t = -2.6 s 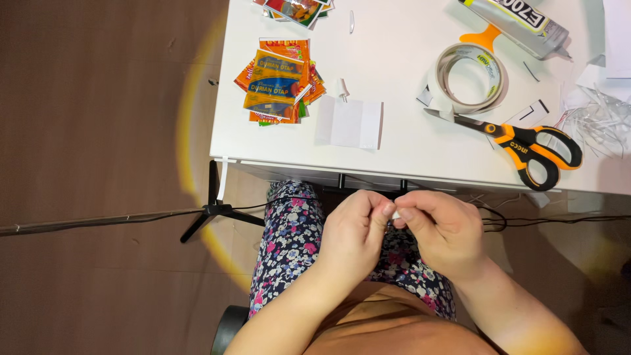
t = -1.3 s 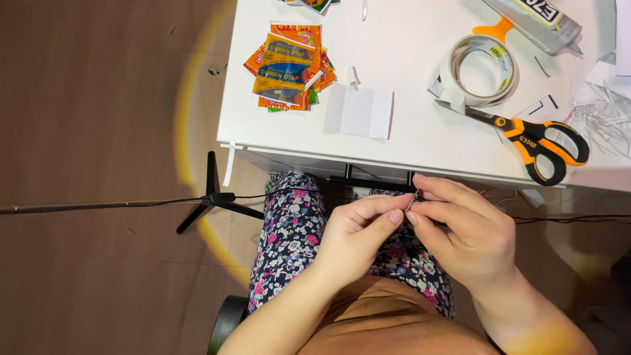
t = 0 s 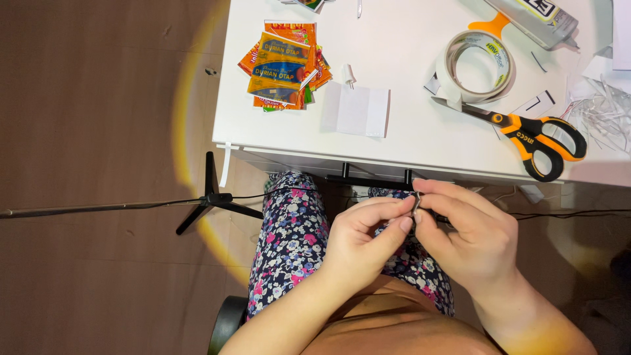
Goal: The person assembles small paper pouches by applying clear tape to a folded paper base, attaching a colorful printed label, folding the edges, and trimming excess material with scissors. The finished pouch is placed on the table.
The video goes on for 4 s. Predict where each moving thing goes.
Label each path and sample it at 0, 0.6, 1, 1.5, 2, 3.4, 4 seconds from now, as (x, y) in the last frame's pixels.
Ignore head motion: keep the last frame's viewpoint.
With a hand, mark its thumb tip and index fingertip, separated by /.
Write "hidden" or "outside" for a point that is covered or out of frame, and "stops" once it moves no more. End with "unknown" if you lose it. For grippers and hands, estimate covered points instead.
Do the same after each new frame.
small black and white paper piece: (416, 202) (420, 203) (424, 211) (407, 203) (400, 198) hidden hidden
white tape roll: (474, 66) (474, 66) (474, 66) (474, 66) (474, 66) (478, 58) (521, 40)
left hand: (408, 222)/(414, 205) (411, 217)/(418, 207) (415, 217)/(417, 209) (390, 202)/(397, 212) (382, 195)/(390, 204) (440, 198)/(437, 197) (487, 166)/(484, 160)
right hand: (426, 202)/(421, 202) (425, 200)/(421, 209) (431, 208)/(428, 219) (432, 215)/(439, 223) (435, 219)/(443, 225) (468, 88)/(469, 89) (504, 79)/(510, 74)

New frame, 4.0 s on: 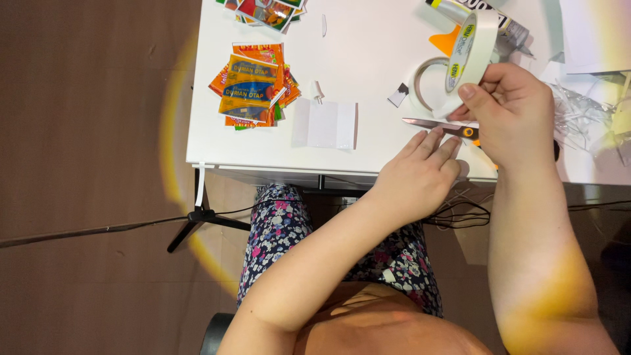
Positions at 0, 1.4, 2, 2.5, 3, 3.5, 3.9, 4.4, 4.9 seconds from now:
small black and white paper piece: hidden (410, 174) (409, 181) (406, 179) (395, 196) (398, 197) (393, 187) (377, 193) (392, 194)
white tape roll: (471, 54) (500, 180) (499, 189) (492, 192) (476, 167) (480, 153) (445, 155) (412, 142) (412, 142)
orange and black scissors: (473, 134) (473, 134) (473, 134) (473, 134) (473, 134) (473, 134) (473, 134) (473, 134) (482, 152)
left hand: (455, 172)/(453, 166) (402, 193)/(399, 171) (401, 201)/(400, 179) (399, 197)/(394, 187) (392, 197)/(388, 172) (390, 198)/(402, 202) (386, 185)/(391, 188) (391, 190)/(387, 197) (388, 197)/(398, 193)
right hand: (464, 89)/(469, 84) (420, 176)/(441, 187) (417, 178)/(436, 192) (410, 181)/(429, 195) (413, 182)/(433, 184) (426, 183)/(444, 188) (401, 174)/(403, 167) (428, 153)/(435, 152) (514, 184)/(500, 145)

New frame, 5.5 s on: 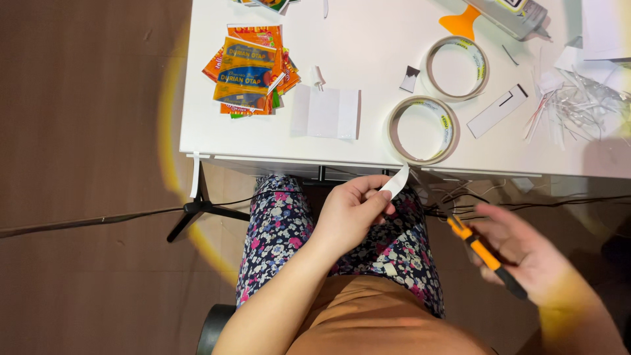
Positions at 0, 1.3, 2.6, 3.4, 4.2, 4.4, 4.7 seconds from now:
small black and white paper piece: (390, 188) (387, 194) hidden hidden (371, 197) stops
white tape roll: (422, 130) (422, 130) (434, 118) stops
orange and black scissors: (471, 242) (466, 247) (530, 255) (522, 113) (514, 115) stops
left hand: (388, 193)/(400, 183) (388, 200)/(396, 182) (430, 163)/(437, 147) (381, 197)/(382, 210) (358, 220)/(373, 177) (352, 221)/(371, 180) (340, 216)/(374, 187)
right hand: (485, 272)/(489, 203) (488, 278)/(452, 227) (530, 251)/(491, 239) (511, 149)/(525, 94) (374, 211)/(372, 209) (372, 213)/(373, 211) (373, 212)/(376, 214)

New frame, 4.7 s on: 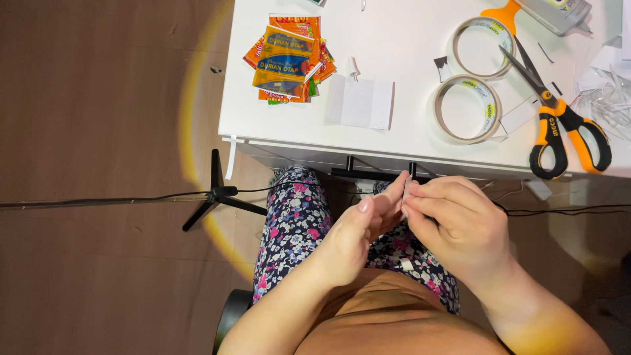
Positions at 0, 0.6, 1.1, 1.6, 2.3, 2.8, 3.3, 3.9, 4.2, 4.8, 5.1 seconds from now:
small black and white paper piece: (406, 189) (406, 189) (409, 189) (406, 195) (399, 191) (410, 212) (421, 229) (404, 226) (391, 217) (405, 199) (405, 194)
left hand: (373, 201)/(404, 177) (352, 197)/(403, 176) (358, 204)/(408, 177) (411, 221)/(408, 177) (396, 215)/(383, 156) (408, 229)/(404, 158) (405, 238)/(415, 173) (391, 237)/(413, 204) (402, 223)/(406, 212) (403, 210)/(399, 198) (394, 199)/(396, 198)
right hand: (405, 200)/(408, 202) (410, 199)/(408, 202) (418, 194)/(411, 202) (412, 200)/(413, 213) (407, 203)/(405, 206) (421, 212)/(425, 222) (450, 207)/(446, 214) (547, 139)/(544, 139) outside (600, 108)/(580, 108) (526, 118)/(525, 100)

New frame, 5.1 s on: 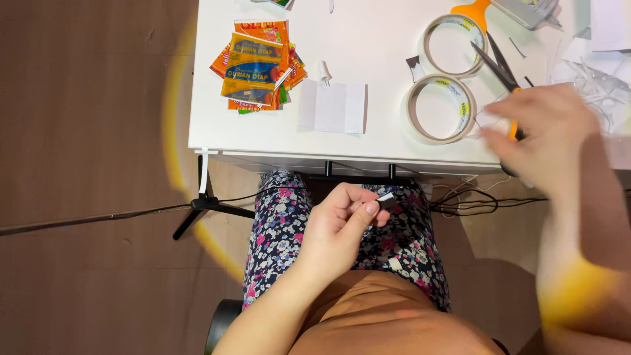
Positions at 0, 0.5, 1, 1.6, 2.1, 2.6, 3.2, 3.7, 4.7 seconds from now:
small black and white paper piece: (383, 199) (397, 199) (399, 192) (404, 193) (402, 203) (400, 199) (397, 208) (398, 206) (405, 174)
white tape roll: (440, 108) (462, 137) (528, 146) (490, 163) (479, 174) (477, 187) (474, 190) (464, 165) (428, 122)
orange and black scissors: (518, 101) (518, 101) (518, 101) (518, 101) (518, 101) (518, 101) (518, 101) (518, 101) (525, 111)
left hand: (373, 205)/(374, 204) (391, 205)/(393, 199) (393, 202)/(396, 197) (394, 209)/(405, 185) (390, 213)/(404, 188) (399, 211)/(402, 193) (394, 208)/(401, 208) (394, 209)/(400, 215) (406, 176)/(413, 178)
right hand: (501, 116)/(500, 97) (451, 183)/(451, 160) (446, 174)/(456, 169) (421, 204)/(440, 185) (413, 199)/(422, 193) (403, 203)/(413, 195) (403, 199)/(414, 200) (411, 191)/(424, 183) (534, 153)/(540, 128)

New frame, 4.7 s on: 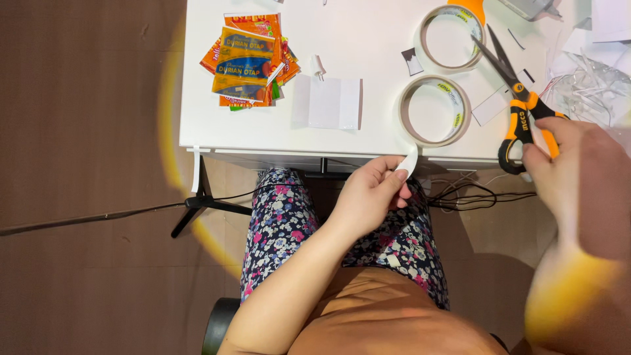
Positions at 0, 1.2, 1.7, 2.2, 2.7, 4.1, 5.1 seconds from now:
small black and white paper piece: (402, 170) (385, 177) (386, 179) (388, 179) (391, 182) (375, 178) (378, 198)
orange and black scissors: (525, 104) (474, 226) (469, 219) (470, 219) (474, 219) (511, 92) (511, 92)
left hand: (403, 172)/(410, 174) (393, 178)/(391, 186) (396, 183)/(390, 192) (398, 181)/(391, 192) (402, 184)/(400, 187) (330, 176)/(380, 159) (305, 211)/(380, 187)
right hand: (534, 146)/(541, 122) (505, 261)/(480, 216) (507, 250)/(472, 210) (512, 253)/(471, 210) (503, 253)/(472, 211) (377, 204)/(377, 197) (383, 210)/(381, 207)

